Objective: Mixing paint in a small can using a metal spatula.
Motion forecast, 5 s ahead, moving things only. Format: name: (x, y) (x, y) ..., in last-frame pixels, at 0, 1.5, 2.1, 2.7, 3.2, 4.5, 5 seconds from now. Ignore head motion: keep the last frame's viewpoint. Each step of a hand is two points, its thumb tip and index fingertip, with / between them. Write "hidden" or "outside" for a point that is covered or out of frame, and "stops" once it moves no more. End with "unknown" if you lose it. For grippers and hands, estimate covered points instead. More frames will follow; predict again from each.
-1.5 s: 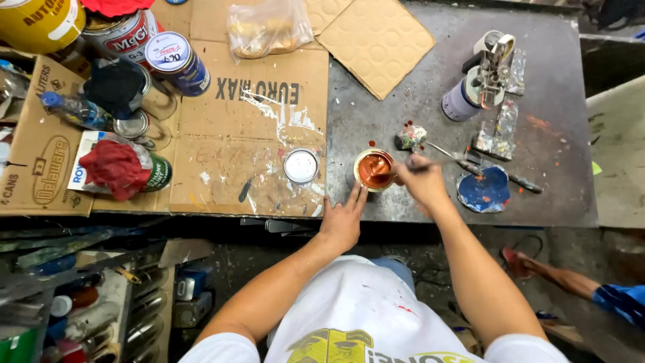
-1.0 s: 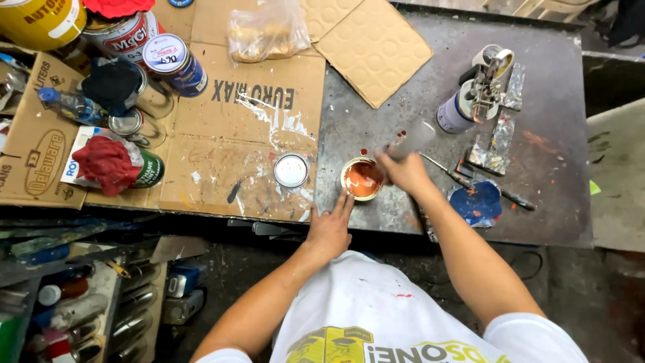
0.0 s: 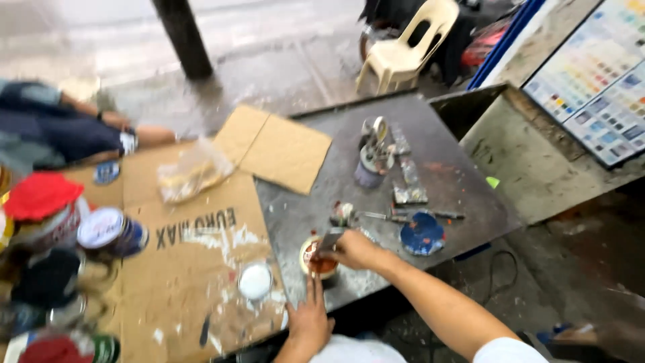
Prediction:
metal spatula: (326, 245) (339, 234) (342, 245) (347, 246) (341, 246) (335, 232) (340, 233)
right hand: (324, 256)/(320, 251) (331, 249)/(331, 247) (338, 243)/(336, 244) (332, 252)/(326, 246) (328, 250)/(322, 244) (327, 246)/(323, 241) (329, 251)/(324, 248)

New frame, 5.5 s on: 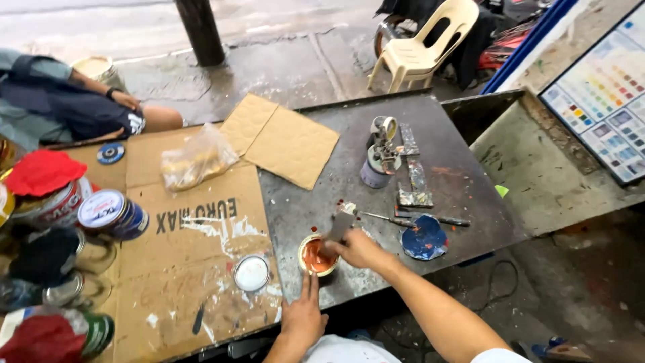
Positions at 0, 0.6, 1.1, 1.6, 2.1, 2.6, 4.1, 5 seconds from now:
metal spatula: (338, 231) (343, 244) (342, 240) (344, 237) (342, 245) (350, 240) (344, 241) (357, 244)
right hand: (328, 249)/(327, 248) (332, 253)/(328, 249) (330, 252)/(327, 249) (334, 246)/(330, 241) (338, 243)/(336, 240) (336, 245)/(330, 240) (330, 247)/(326, 241) (346, 247)/(342, 240)

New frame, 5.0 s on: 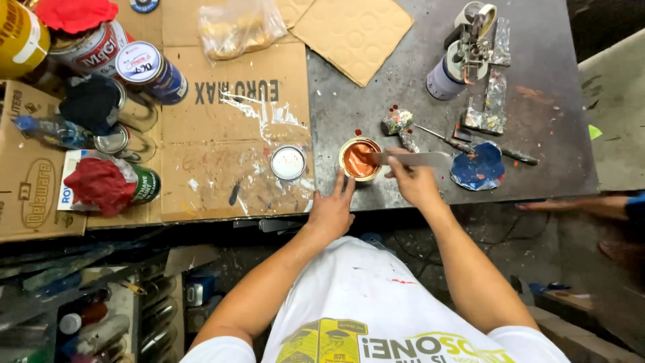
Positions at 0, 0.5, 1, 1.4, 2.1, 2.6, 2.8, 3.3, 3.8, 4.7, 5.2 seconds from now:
metal spatula: (407, 159) (399, 128) (423, 147) (393, 140) (404, 130) (391, 168) (389, 183) (387, 196) (388, 126) (361, 123) (413, 147)
left hand: (350, 224)/(350, 179) (349, 223)/(348, 179) (349, 224)/(350, 180) (350, 223)/(349, 179) (350, 223)/(351, 178) (352, 225)/(350, 180) (352, 224)/(350, 180) (353, 223)/(349, 180) (350, 212)/(341, 181) (357, 213)/(340, 187) (358, 204)/(347, 181)
right hand: (394, 160)/(391, 152) (381, 147)/(387, 149) (415, 143)/(412, 135) (376, 146)/(376, 139) (393, 138)/(386, 131) (374, 177)/(369, 169) (372, 185)/(366, 174) (385, 189)/(365, 179) (372, 144)/(369, 144) (344, 142)/(354, 144) (384, 156)/(387, 159)

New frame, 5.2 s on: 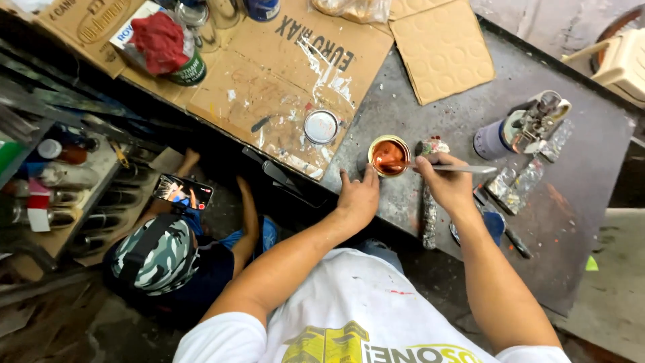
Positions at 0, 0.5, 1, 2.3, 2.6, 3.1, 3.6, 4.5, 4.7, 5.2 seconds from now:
metal spatula: (448, 168) (415, 132) (445, 160) (405, 129) (414, 162) (409, 151) (426, 146) (416, 149) (439, 141) (433, 126)
left hand: (369, 196)/(372, 171) (378, 195)/(369, 172) (391, 185)/(357, 151) (393, 188)/(360, 142) (393, 187)/(360, 142) (394, 190)/(359, 142) (394, 186)/(358, 141) (393, 186)/(360, 142) (399, 179)/(365, 135) (404, 182)/(369, 136)
right hand: (419, 162)/(420, 167) (389, 141)/(394, 145) (416, 162)/(418, 161) (381, 139)/(388, 144) (403, 159)/(405, 161) (383, 154)/(387, 152) (400, 147)/(400, 154) (397, 152)/(396, 155) (411, 147)/(411, 149) (404, 132)/(405, 140)

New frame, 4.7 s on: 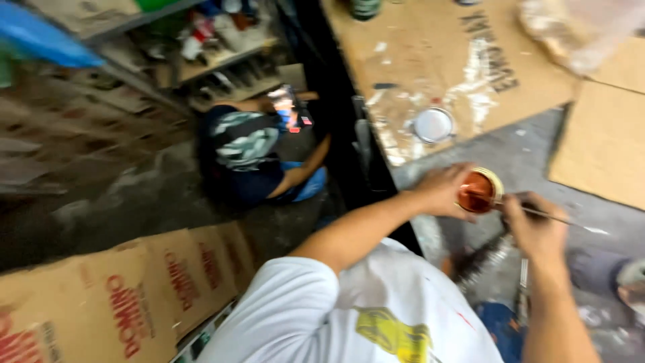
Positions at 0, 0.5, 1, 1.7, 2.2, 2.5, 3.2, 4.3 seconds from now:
metal spatula: (544, 215) (550, 196) (518, 195) (513, 187) (509, 197) (522, 185) (520, 196) (507, 177)
small can of copper-orange paint: (479, 192) (477, 197) (479, 198) (460, 192) (464, 193) (462, 196) (464, 196) (459, 193)
left hand: (473, 221)/(473, 161) (475, 228)/(475, 166) (476, 229)/(480, 173) (461, 219)/(463, 163) (463, 223)/(469, 164) (460, 223)/(463, 163) (463, 222)/(463, 164) (464, 219)/(452, 162)
right hand: (509, 200)/(507, 203) (514, 182)/(509, 191) (505, 187)/(509, 190) (486, 177)/(486, 180) (486, 188)/(492, 195) (500, 177)/(495, 190) (500, 188)/(494, 196) (489, 172)/(493, 181)

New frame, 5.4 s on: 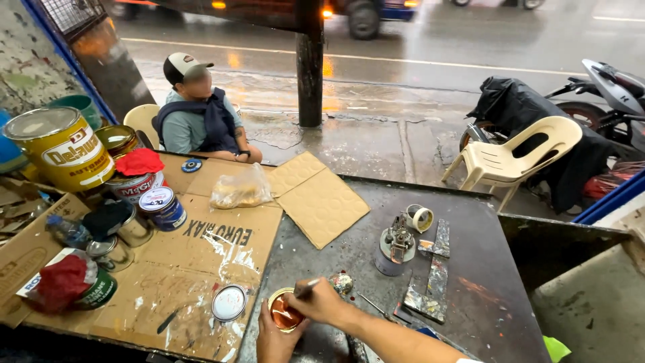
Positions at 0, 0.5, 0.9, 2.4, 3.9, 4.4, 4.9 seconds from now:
metal spatula: (302, 292) (293, 277) (306, 291) (293, 293) (313, 271) (309, 264) (305, 265)
right hand: (287, 297)/(299, 300) (278, 281)/(290, 285) (288, 300)/(298, 300) (278, 301)/(285, 297) (298, 282)/(305, 287) (295, 274)/(304, 285) (292, 275)/(300, 280)

